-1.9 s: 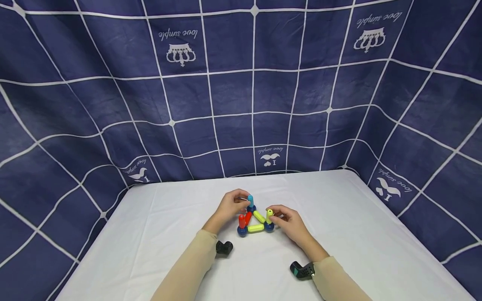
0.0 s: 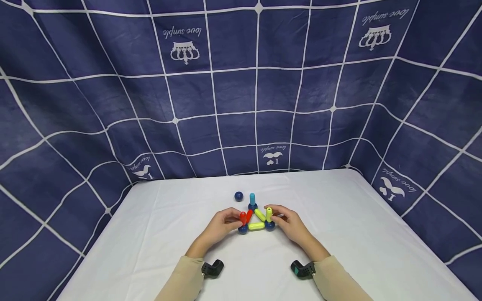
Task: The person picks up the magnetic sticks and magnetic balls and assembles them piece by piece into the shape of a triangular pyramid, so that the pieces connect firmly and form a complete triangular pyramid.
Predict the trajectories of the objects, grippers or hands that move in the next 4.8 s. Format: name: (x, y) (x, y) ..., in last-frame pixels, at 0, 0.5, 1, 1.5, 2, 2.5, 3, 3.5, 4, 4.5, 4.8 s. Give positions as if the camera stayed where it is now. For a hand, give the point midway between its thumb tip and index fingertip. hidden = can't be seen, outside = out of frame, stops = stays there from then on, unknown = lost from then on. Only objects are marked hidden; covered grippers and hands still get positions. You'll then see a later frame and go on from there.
yellow-green magnetic stick: (269, 215) (264, 215) (261, 214) stops
right hand: (266, 215) (262, 218) (259, 218) (259, 219) (263, 205) (250, 196) (250, 200) (252, 206) (258, 211) (256, 214) (257, 217)

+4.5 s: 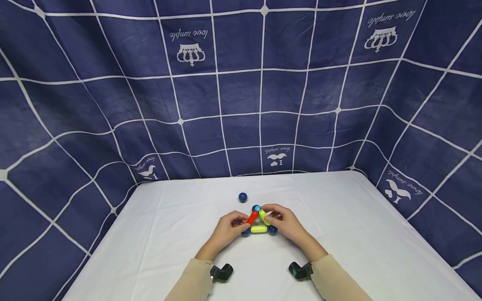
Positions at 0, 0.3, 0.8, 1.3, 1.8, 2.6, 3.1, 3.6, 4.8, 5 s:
light blue magnetic stick: (257, 208) (257, 208) (257, 209) (252, 209) (240, 208) (240, 208) (240, 208) (243, 207) hidden hidden
red magnetic stick: (252, 217) (252, 218) (251, 219) (245, 218) (232, 216) (232, 216) (232, 216) (236, 216) (249, 217) (249, 217)
yellow-green magnetic stick: (264, 217) (264, 218) (265, 218) (259, 219) (245, 218) (245, 218) (245, 218) (248, 217) (262, 219) (262, 219)
dark blue magnetic ball: (242, 197) (242, 197) (242, 197) (242, 197) (242, 197) (243, 199) (246, 199) (253, 197) (256, 205) (256, 206)
triangle base of magnetic sticks and balls: (258, 224) (258, 224) (259, 224) (252, 224) (238, 222) (238, 222) (238, 222) (242, 222) (256, 223) (256, 223)
left hand: (247, 225) (247, 225) (247, 233) (237, 231) (224, 226) (223, 226) (224, 226) (227, 227) (242, 229) (242, 228)
right hand: (261, 215) (261, 218) (264, 215) (260, 201) (243, 197) (242, 199) (243, 199) (251, 198) (254, 207) (257, 211)

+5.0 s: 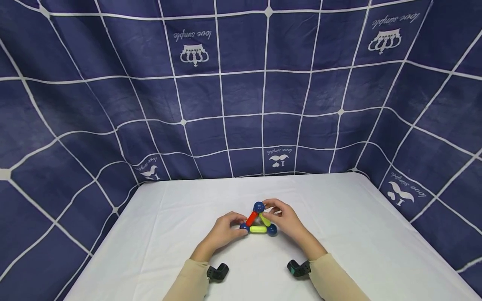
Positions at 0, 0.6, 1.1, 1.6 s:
right hand: (260, 212) (264, 223) (264, 222) (262, 214)

